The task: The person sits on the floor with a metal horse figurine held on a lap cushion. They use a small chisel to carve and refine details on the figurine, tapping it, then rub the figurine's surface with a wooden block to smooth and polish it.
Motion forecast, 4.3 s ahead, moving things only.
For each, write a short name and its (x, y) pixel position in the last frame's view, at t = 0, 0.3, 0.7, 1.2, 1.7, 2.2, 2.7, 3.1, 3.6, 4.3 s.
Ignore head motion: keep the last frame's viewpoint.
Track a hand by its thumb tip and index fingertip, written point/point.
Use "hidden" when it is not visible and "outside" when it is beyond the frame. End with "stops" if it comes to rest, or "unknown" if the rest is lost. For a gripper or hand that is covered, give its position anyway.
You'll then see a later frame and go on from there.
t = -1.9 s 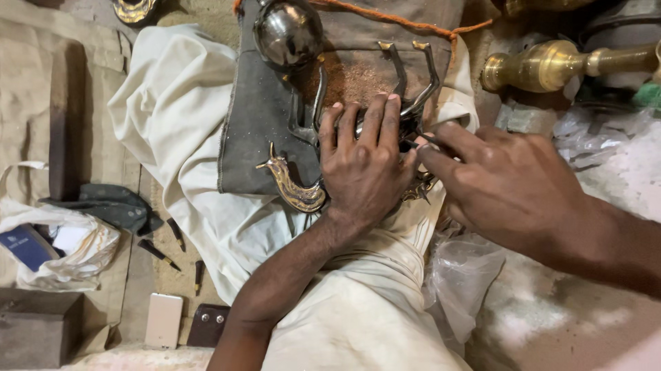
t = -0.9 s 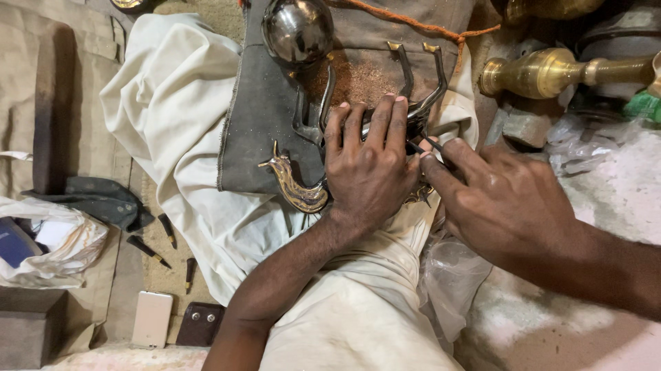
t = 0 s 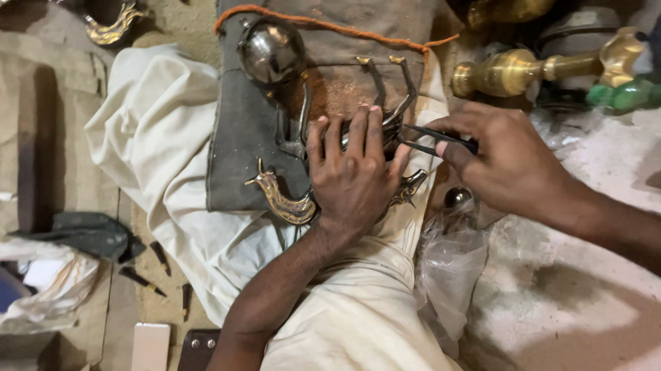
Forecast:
dark metal horse figurine on a ball: (345, 141) (346, 141) (347, 143) (348, 143) (350, 143) (349, 146) (344, 145) (345, 144) (343, 143) (355, 129)
black two-pronged metal divider: (439, 140) (435, 135) (408, 144) (422, 164) (435, 168) (427, 157) (417, 148) (408, 140) (423, 140) (443, 159)
left hand: (405, 147)/(374, 107) (404, 144)/(372, 107) (396, 151)/(372, 108) (406, 164)/(373, 110) (423, 175)/(374, 113) (417, 174)/(375, 113) (405, 150)/(372, 113) (406, 147)/(373, 112) (407, 153)/(372, 109) (358, 164)/(383, 90)
right hand: (442, 147)/(431, 129) (435, 138)/(432, 127) (448, 189)/(420, 149) (449, 206)/(417, 175) (451, 189)/(453, 175) (457, 169)/(451, 156) (447, 141)/(426, 126) (472, 140)/(422, 125) (427, 166)/(420, 122) (428, 166)/(420, 162)

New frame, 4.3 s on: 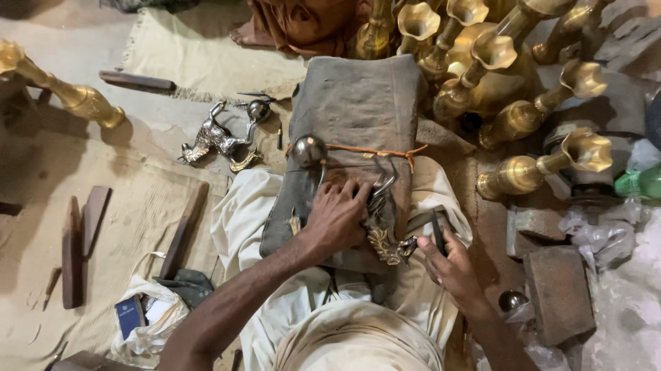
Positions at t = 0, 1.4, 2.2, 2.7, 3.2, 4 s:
dark metal horse figurine on a ball: (353, 206) (355, 193) (359, 191) (359, 190) stops
black two-pronged metal divider: (438, 235) (444, 231) (389, 205) (388, 204) (389, 206) (387, 198)
left hand: (359, 233)/(369, 181) (364, 229)/(338, 182) (373, 212)/(341, 184) (372, 211)/(340, 185) (371, 211)/(340, 185) (372, 206)/(341, 190)
right hand: (422, 239)/(422, 240) (429, 240)/(444, 217) (387, 216)/(386, 195) (390, 218)/(389, 197) (392, 223)/(389, 198) (382, 209)/(385, 191)

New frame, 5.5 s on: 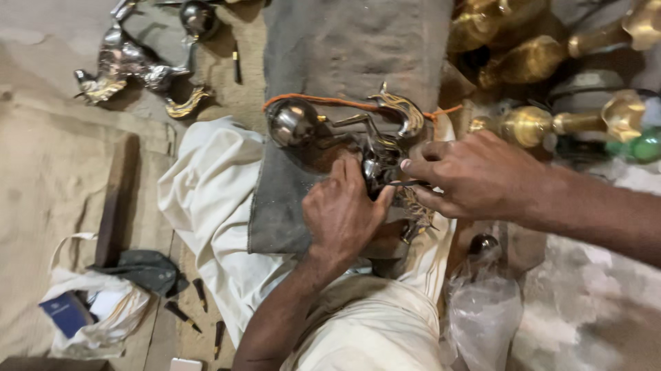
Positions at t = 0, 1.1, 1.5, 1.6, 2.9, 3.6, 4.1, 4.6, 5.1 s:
dark metal horse figurine on a ball: (380, 160) (381, 169) (373, 178) (372, 180) (379, 172) stops
black two-pronged metal divider: (411, 181) (419, 197) hidden hidden (403, 188) (435, 228) (423, 230) (418, 223) (415, 216)
left hand: (393, 190)/(354, 168) (393, 214)/(391, 177) (374, 218)/(358, 160) (374, 220)/(359, 159) (377, 226)/(386, 189) (390, 229)/(348, 182) (390, 222)/(350, 184) stops
right hand: (421, 198)/(408, 172) (416, 202)/(420, 193) (410, 221)/(408, 195) (406, 217)/(415, 203) (448, 195)/(456, 176) (430, 237)/(422, 214) (422, 246)/(418, 215) (419, 238)/(410, 211) (418, 231)/(410, 204)

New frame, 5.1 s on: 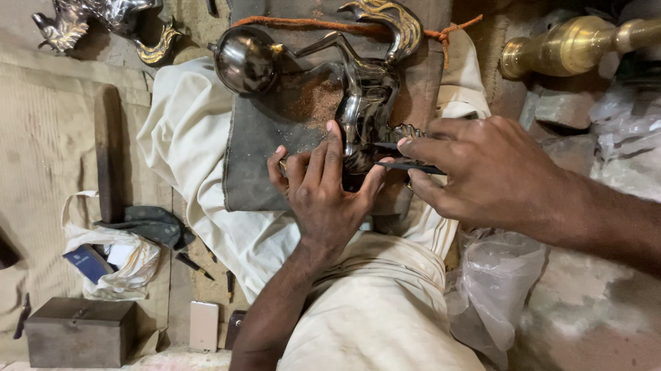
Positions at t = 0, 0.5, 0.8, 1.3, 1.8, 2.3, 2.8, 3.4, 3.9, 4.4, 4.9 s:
black two-pronged metal divider: (411, 161) (407, 162) (408, 160) (402, 159) (400, 159) (411, 155) (376, 162) (402, 155) (389, 168) (388, 176) (396, 149)
left hand: (382, 166)/(331, 122) (383, 166)/(330, 122) (383, 166)/(330, 122) (382, 166)/(330, 122) (382, 164)/(329, 122) (380, 163)/(329, 120) (380, 164)/(329, 120) (381, 160)/(328, 119) (380, 174)/(326, 120) (378, 177)/(327, 121) (360, 173)/(321, 122)
right hand: (412, 178)/(406, 146) (411, 179)/(403, 146) (410, 179)/(402, 145) (415, 183)/(406, 152) (419, 181)/(413, 157) (413, 184)/(401, 151) (411, 178)/(420, 159) (409, 180)/(398, 138) (390, 192)/(409, 194) (393, 181)/(403, 189) (414, 159)/(434, 164)

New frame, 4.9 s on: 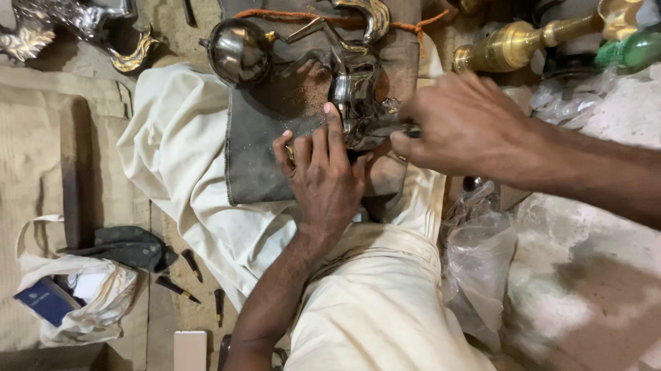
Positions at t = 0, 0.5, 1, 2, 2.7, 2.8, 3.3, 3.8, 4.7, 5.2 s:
dark metal horse figurine on a ball: (354, 98) (354, 97) (353, 95) (356, 94) (360, 83) (356, 82) (353, 78) (361, 83) (354, 90) (356, 88)
black two-pronged metal divider: (395, 128) (395, 145) (395, 162) (454, 131) hidden hidden hidden hidden hidden hidden
small chisel with a pale handle: hidden hidden hidden hidden hidden hidden hidden (492, 129) (429, 70) (426, 68)
left hand: (360, 157)/(325, 106) (354, 153)/(327, 108) (350, 155)/(327, 108) (356, 170)/(328, 107) (380, 107)/(334, 55) (378, 97)/(330, 48) (368, 90)/(337, 37) (360, 88)/(331, 34) (339, 99)/(319, 56) (340, 98)/(321, 52)
right hand: (414, 133)/(429, 138) (406, 187)/(377, 148) (402, 176)/(381, 158) (465, 149)/(430, 130) (447, 203)/(440, 197) (446, 203)/(447, 190) (451, 198)/(450, 183) (476, 124)/(489, 114) (392, 62)/(400, 64) (394, 58)/(402, 60)

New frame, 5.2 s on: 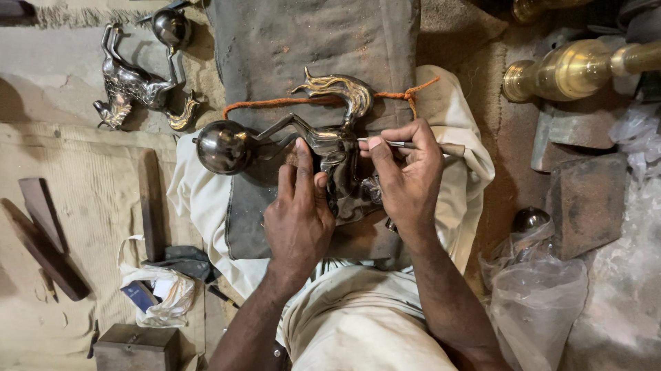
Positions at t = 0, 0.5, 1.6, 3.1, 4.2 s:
small chisel with a pale handle: (411, 145) (400, 152) (408, 178) (403, 170) (421, 204)
left hand: (322, 176)/(299, 138) (324, 177)/(299, 140) (323, 178)/(299, 142) (322, 177)/(301, 140) (307, 210)/(304, 168)
right hand: (374, 138)/(384, 138) (369, 152)/(379, 150) (365, 172)/(371, 174) (368, 175)/(371, 174) (386, 202)/(385, 193)

